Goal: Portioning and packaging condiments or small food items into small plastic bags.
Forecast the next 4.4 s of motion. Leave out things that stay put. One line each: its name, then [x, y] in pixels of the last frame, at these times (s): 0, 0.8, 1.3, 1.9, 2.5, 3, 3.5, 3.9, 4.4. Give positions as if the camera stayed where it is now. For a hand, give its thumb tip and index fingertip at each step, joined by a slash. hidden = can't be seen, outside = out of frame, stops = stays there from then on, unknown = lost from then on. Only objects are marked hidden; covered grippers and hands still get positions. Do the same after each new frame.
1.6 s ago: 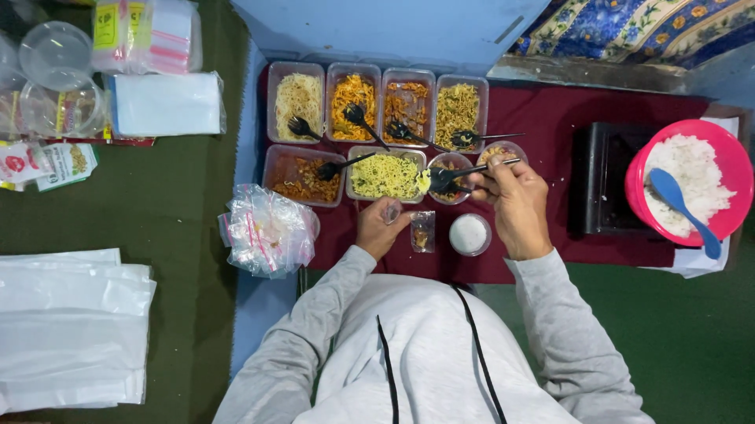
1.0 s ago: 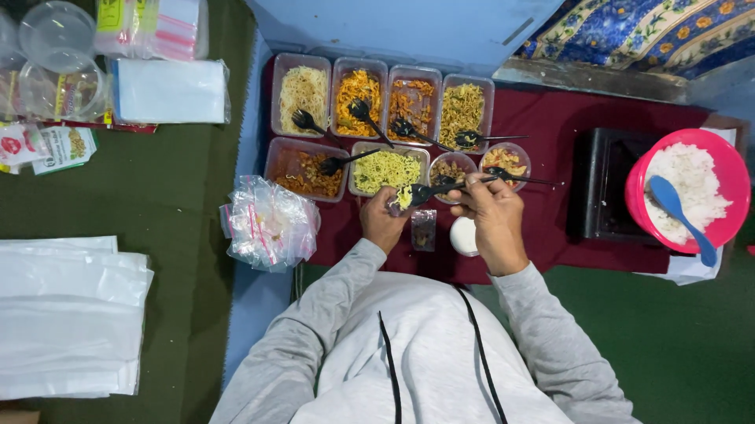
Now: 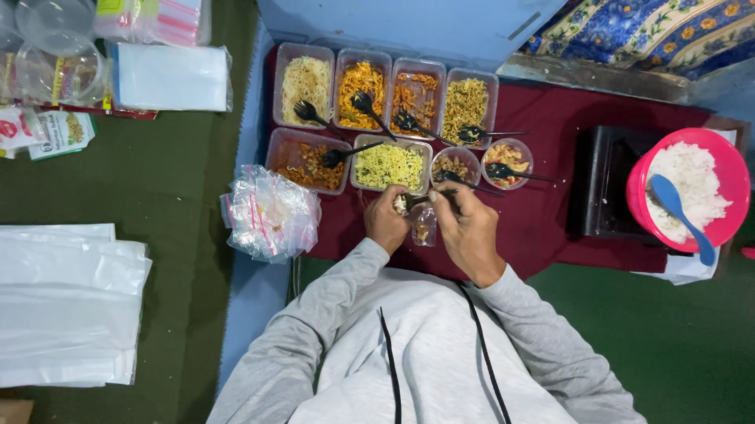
black plastic spork: [427, 198] [420, 203] [429, 198] [443, 192] [453, 178] [427, 180] [440, 169] [433, 170] [422, 168]
small clear zip bag for yellow noodles: [401, 204] [409, 207] [410, 204] [403, 205] [399, 202] [391, 203] [382, 204] [376, 211] [373, 217]
left hand: [422, 206]/[408, 193] [422, 207]/[415, 189] [415, 212]/[412, 188] [407, 203]/[408, 192] [405, 199]/[401, 194] [401, 202]/[395, 199] [395, 200]/[392, 193] [394, 206]/[386, 203] [390, 213]/[383, 213]
right hand: [435, 195]/[433, 190] [422, 203]/[424, 202] [438, 194]/[439, 192] [466, 183]/[461, 182] [482, 171]/[480, 176] [455, 177]/[451, 170] [464, 168]/[460, 162] [448, 168]/[444, 164] [435, 163]/[430, 161]

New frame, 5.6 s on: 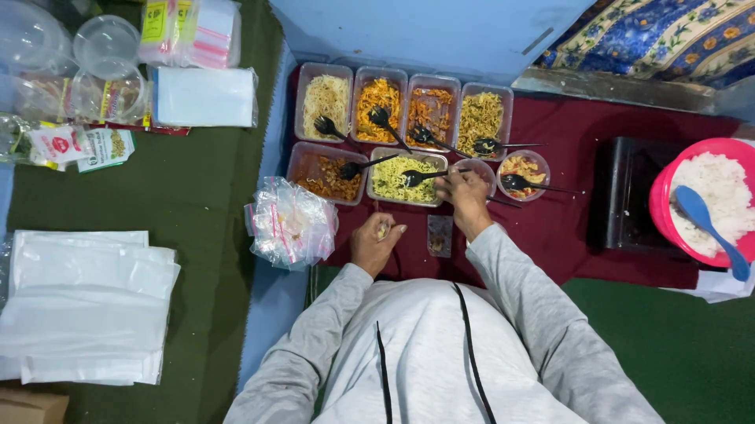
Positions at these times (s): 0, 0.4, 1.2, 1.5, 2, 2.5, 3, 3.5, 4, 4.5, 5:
black plastic spork: [432, 174] [439, 173] [431, 173] [442, 172] [477, 169] [479, 185] [467, 190] [466, 189] [483, 177] [470, 188] [463, 189]
small clear zip bag for yellow noodles: [382, 231] [383, 230] [383, 230] [385, 226] [400, 209] [420, 202] [424, 207] [425, 207] [423, 202] [425, 205] [428, 209]
left hand: [402, 230]/[393, 226] [401, 229]/[390, 229] [402, 229]/[391, 230] [403, 225]/[394, 226] [423, 211]/[405, 211] [433, 200]/[422, 196] [429, 200]/[426, 195] [436, 211]/[426, 193] [442, 203]/[428, 195] [433, 205]/[425, 193] [437, 209]/[431, 198]
right hand: [454, 168]/[451, 172] [463, 167]/[460, 172] [448, 165]/[445, 165] [464, 164]/[462, 168] [504, 161]/[501, 166] [502, 175]/[501, 175] [487, 182]/[484, 181] [488, 178]/[484, 177] [509, 168]/[508, 169] [493, 178]/[489, 178] [478, 182]/[473, 181]

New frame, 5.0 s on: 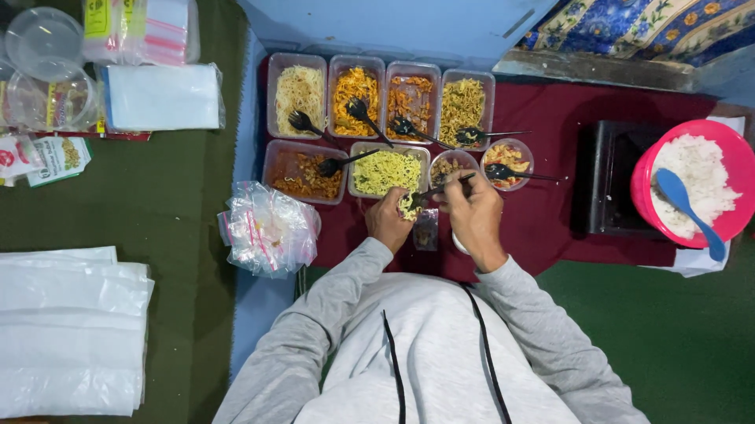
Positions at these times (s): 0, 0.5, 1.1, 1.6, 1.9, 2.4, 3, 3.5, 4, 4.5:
black plastic spork: [436, 190] [425, 193] [424, 196] [422, 198] [426, 190] [442, 169] [436, 175] [429, 179] [456, 160] [432, 171]
small clear zip bag for yellow noodles: [406, 208] [407, 211] [408, 206] [409, 207] [411, 211] [401, 201] [399, 200] [402, 197] [395, 191] [388, 193]
left hand: [415, 207]/[408, 196] [419, 216]/[412, 195] [421, 212]/[413, 194] [422, 214]/[417, 191] [420, 215]/[418, 186] [403, 200]/[406, 180] [402, 198]/[405, 182] [412, 200]/[405, 186] [413, 193]/[403, 172] [406, 192]/[402, 181]
right hand: [451, 181]/[447, 181] [429, 185]/[431, 181] [428, 188]/[429, 183] [427, 191]/[427, 187] [432, 179]/[435, 177] [454, 159]/[452, 158] [451, 166]/[447, 165] [442, 168]/[441, 168] [482, 150]/[476, 149] [453, 161]/[449, 161]

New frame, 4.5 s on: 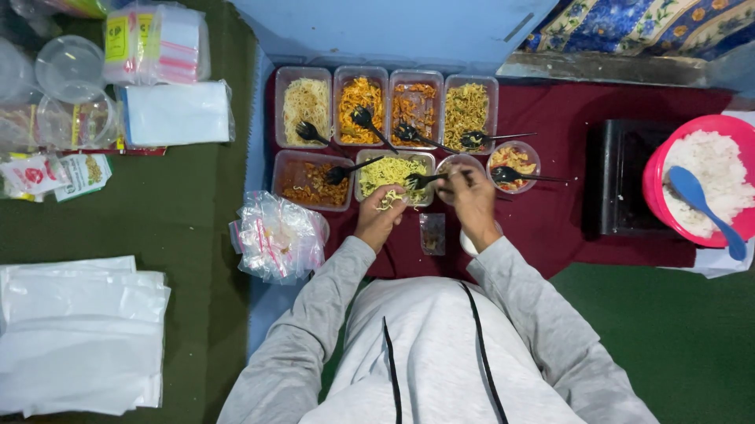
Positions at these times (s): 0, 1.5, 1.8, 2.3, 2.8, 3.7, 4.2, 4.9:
black plastic spork: [434, 178] [446, 171] [429, 179] [425, 165] stops
small clear zip bag for yellow noodles: [390, 200] [389, 198] [391, 198] [401, 200] [403, 200] [407, 198] [416, 203] [416, 193]
left hand: [408, 199]/[404, 188] [398, 198]/[397, 189] [402, 197]/[396, 186] [414, 197]/[407, 186] [414, 199]/[399, 171] [413, 197]/[401, 168] [431, 217]/[413, 163] [420, 199]/[416, 174]
right hand: [454, 168]/[451, 168] [475, 155]/[469, 159] [446, 175]/[445, 177] [421, 199]/[416, 190] [410, 211]/[418, 200] [415, 201]/[415, 199] [430, 190]/[417, 177] [428, 192]/[421, 186]

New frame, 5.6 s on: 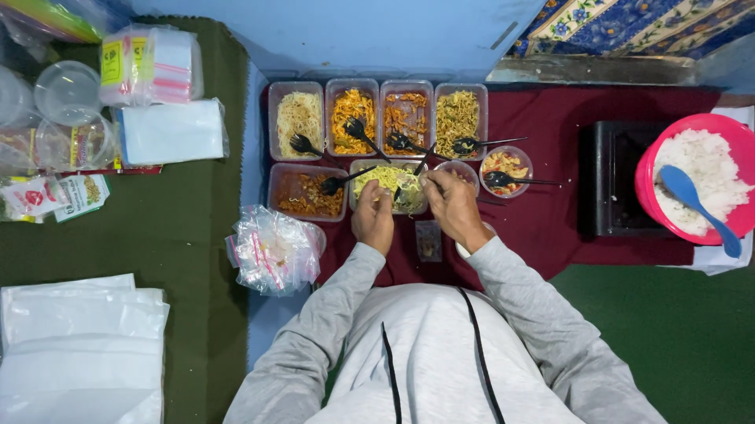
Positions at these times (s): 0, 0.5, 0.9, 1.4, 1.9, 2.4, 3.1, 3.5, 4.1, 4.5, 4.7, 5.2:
small clear zip bag for yellow noodles: [407, 198] [410, 202] [409, 200] [409, 198] [413, 193] [413, 195] [417, 197] [421, 208] [420, 225] [419, 240] [420, 246] [430, 247]
left hand: [391, 193]/[380, 183] [410, 197]/[404, 189] [386, 194]/[380, 184] [396, 199]/[393, 192] [392, 200]/[390, 199] [389, 200]/[382, 187] [405, 196]/[410, 188] [405, 205]/[410, 199] [408, 219]/[413, 213] [417, 232]/[420, 224] [419, 234]/[420, 227] [410, 241]/[412, 230]
right hand: [423, 183]/[420, 179] [417, 191]/[414, 187] [425, 189]/[420, 186] [428, 192]/[420, 192] [433, 186]/[426, 186] [432, 184]/[425, 182] [431, 192]/[426, 189] [439, 202]/[434, 199] [439, 227]/[433, 220] [440, 241]/[433, 232] [444, 239]/[433, 234] [451, 235]/[444, 234]

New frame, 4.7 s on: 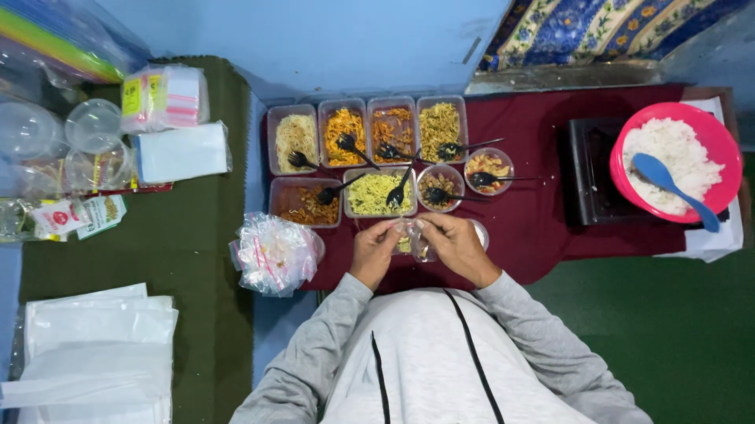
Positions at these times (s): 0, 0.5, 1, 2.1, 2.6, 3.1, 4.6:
small clear zip bag for yellow noodles: [403, 237] [416, 242] [415, 240] [415, 238] [418, 238] [422, 239] [420, 245]
left hand: [403, 227]/[404, 221] [398, 238]/[399, 228] [396, 268]/[400, 264] [385, 247]/[366, 253] [354, 257]/[356, 258] [352, 259]/[354, 260] [418, 300]/[417, 301]
right hand: [424, 227]/[414, 224] [434, 227]/[427, 227] [425, 236]/[421, 237] [420, 242]/[417, 228] [419, 255]/[416, 246] [420, 261]/[416, 257] [481, 250]/[477, 245]

